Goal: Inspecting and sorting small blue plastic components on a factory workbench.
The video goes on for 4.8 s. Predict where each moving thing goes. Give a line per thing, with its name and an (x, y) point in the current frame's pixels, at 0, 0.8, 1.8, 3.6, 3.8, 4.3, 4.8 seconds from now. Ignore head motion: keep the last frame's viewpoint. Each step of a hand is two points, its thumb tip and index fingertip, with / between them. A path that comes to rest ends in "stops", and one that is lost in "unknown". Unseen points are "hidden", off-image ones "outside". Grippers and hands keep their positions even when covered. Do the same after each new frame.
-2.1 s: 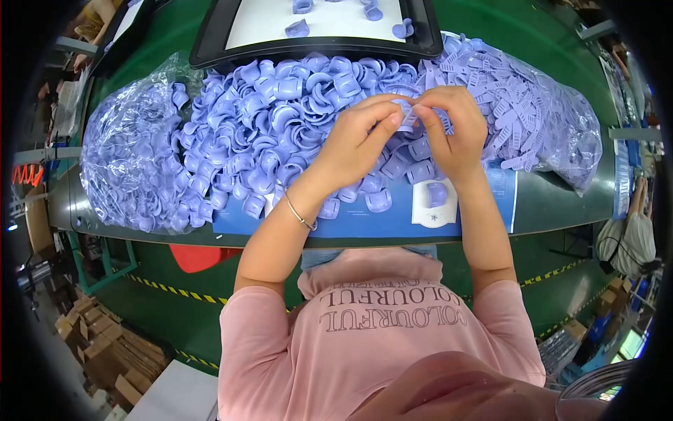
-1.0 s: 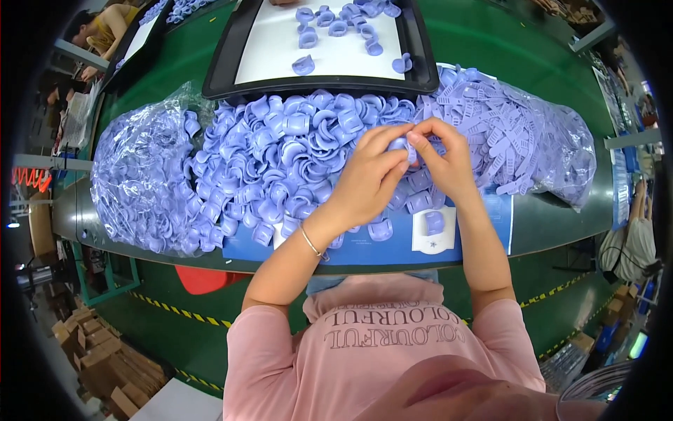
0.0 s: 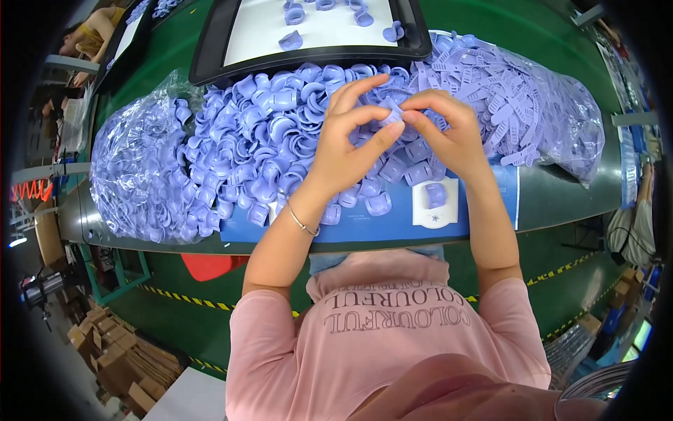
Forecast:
blue plastic shell with strap attached: (392, 115) (328, 13) stops
curved blue plastic shell: hidden hidden (363, 108) (383, 107) (388, 110) (389, 111) (391, 117)
slotted blue plastic strap: hidden hidden (418, 98) (394, 113) (396, 114) stops
left hand: (396, 131)/(399, 126) (379, 130)/(382, 119) (352, 92)/(362, 100) (381, 116)/(377, 100) (385, 122)/(386, 107) (389, 123)/(388, 109) (387, 118)/(389, 113)
right hand: (406, 118)/(406, 109) (419, 102)/(423, 77) (422, 98)/(410, 95) (401, 112)/(393, 139) (400, 117)/(401, 147) (401, 117)/(410, 147) (397, 124)/(404, 144)

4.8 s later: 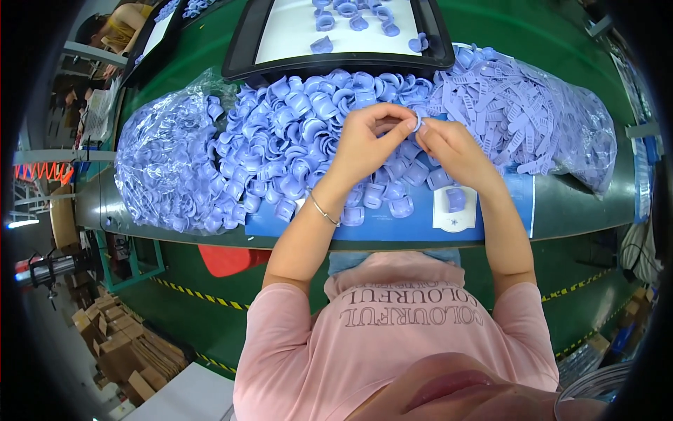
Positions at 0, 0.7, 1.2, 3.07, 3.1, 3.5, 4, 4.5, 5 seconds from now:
curved blue plastic shell: (415, 123) (415, 119) (419, 116) (411, 114) (411, 116) (409, 105) (411, 109) (421, 122) (424, 122)
slotted blue plastic strap: (420, 124) (419, 119) (432, 117) (415, 121) (415, 122) (412, 110) (414, 112) (423, 110) (433, 108)
left hand: (412, 124)/(414, 119) (407, 121)/(403, 116) (419, 132)/(412, 97) (409, 131)/(406, 107) (410, 132)/(407, 108) (407, 120)/(405, 97) (404, 122)/(408, 101) (422, 128)/(423, 105) (420, 127)/(421, 108)
right hand: (421, 129)/(427, 149) (418, 128)/(416, 111) (428, 123)/(435, 118) (419, 130)/(423, 120) (421, 128)/(424, 118) (420, 117)/(421, 109) (425, 121)/(425, 110) (430, 122)/(427, 112) (435, 118)/(431, 110)

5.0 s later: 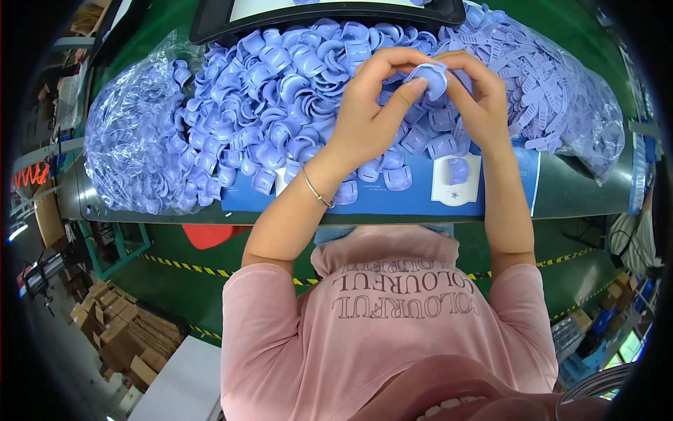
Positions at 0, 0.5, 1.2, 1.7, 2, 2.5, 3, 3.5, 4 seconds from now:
curved blue plastic shell: (429, 81) (427, 80) (432, 86) (421, 77) (421, 82) (421, 73) outside hidden hidden
slotted blue plastic strap: (441, 66) (443, 72) (433, 79) (427, 73) (424, 79) (427, 77) outside hidden hidden
left hand: (426, 87)/(429, 65) (413, 86)/(404, 40) (430, 98)/(433, 88) (413, 95)/(416, 53) (419, 92)/(411, 36) (422, 86)/(398, 21) (382, 76)/(383, 51) (388, 84)/(385, 67) (413, 81)/(395, 68)
right hand: (441, 77)/(437, 68) (445, 78)/(451, 68) (436, 75)/(442, 72) (432, 78)/(435, 77) (435, 81)/(436, 74) (439, 79)/(437, 69) (448, 71)/(433, 51) (469, 58)/(473, 50) (438, 85)/(434, 70)

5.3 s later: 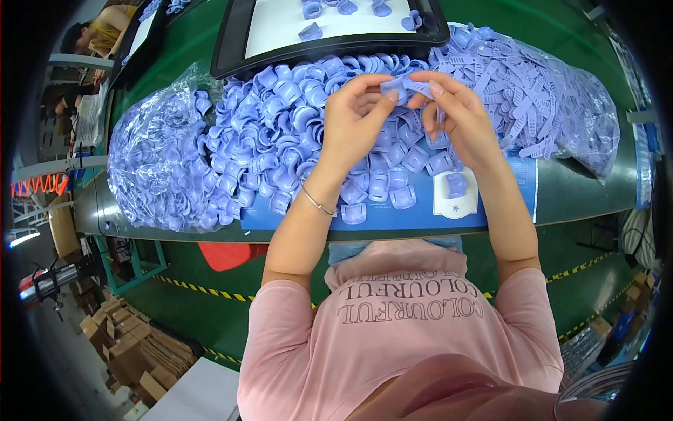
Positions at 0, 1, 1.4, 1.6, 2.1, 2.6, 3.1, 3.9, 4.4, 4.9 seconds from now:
curved blue plastic shell: (393, 88) (392, 87) (395, 87) (402, 91) (407, 94) (411, 97) (409, 98) (396, 101) (404, 90) (404, 98)
left hand: (396, 97)/(392, 82) (395, 97)/(391, 83) (392, 97)/(392, 85) (395, 101)/(399, 89) (402, 105)/(403, 93) (404, 105)/(406, 96) (404, 107)/(404, 94) (389, 105)/(388, 100) (410, 109)/(398, 80) (412, 119)/(402, 82)
right hand: (431, 87)/(411, 80) (426, 96)/(411, 87) (423, 96)/(408, 87) (420, 96)/(408, 89) (422, 96)/(417, 91) (421, 99)/(418, 94) (418, 99)/(417, 95) (401, 112)/(400, 93) (416, 118)/(418, 107) (418, 111)/(420, 104)

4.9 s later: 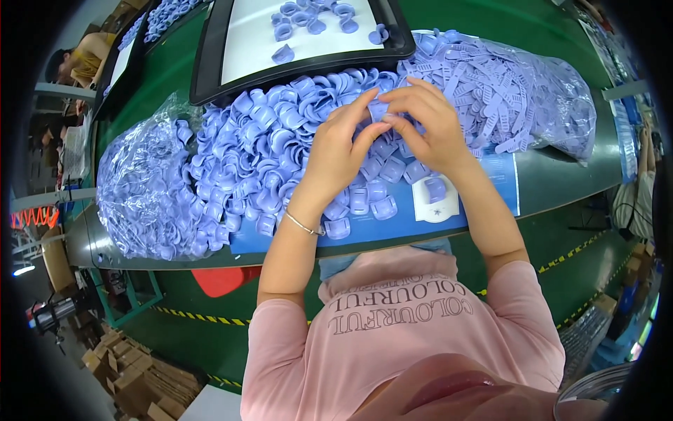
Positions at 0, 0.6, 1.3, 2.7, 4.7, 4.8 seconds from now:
curved blue plastic shell: (379, 109) (401, 122) (380, 108) (377, 103) (387, 105) (388, 102)
slotted blue plastic strap: hidden (407, 97) (382, 104) (381, 107) hidden hidden
left hand: (388, 129)/(376, 94) (394, 134)/(400, 105) (379, 123)/(378, 101) (377, 118)/(375, 92) (382, 114)/(379, 91) (383, 114)/(383, 92)
right hand: (393, 121)/(394, 114) (409, 88)/(413, 89) (387, 118)/(390, 102) (393, 115)/(390, 106) (399, 112)/(398, 104) (402, 108)/(401, 102)

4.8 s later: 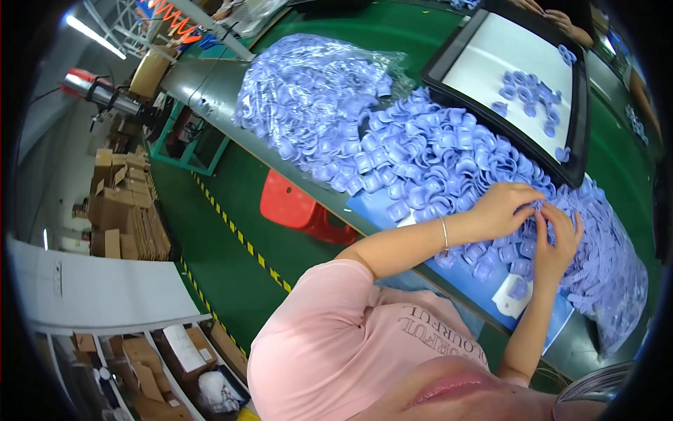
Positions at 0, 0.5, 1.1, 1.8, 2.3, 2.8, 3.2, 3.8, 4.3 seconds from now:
slotted blue plastic strap: hidden hidden (539, 211) (542, 211) (528, 231) (534, 212) (539, 197) (544, 204) (548, 210)
left hand: (530, 210)/(540, 196) (533, 216)/(539, 201) (532, 214)/(535, 199) (534, 217)/(539, 203) (530, 209)/(540, 201) (522, 211)/(530, 196) (524, 205)/(529, 191) (527, 211)/(534, 198) (527, 227)/(538, 217)

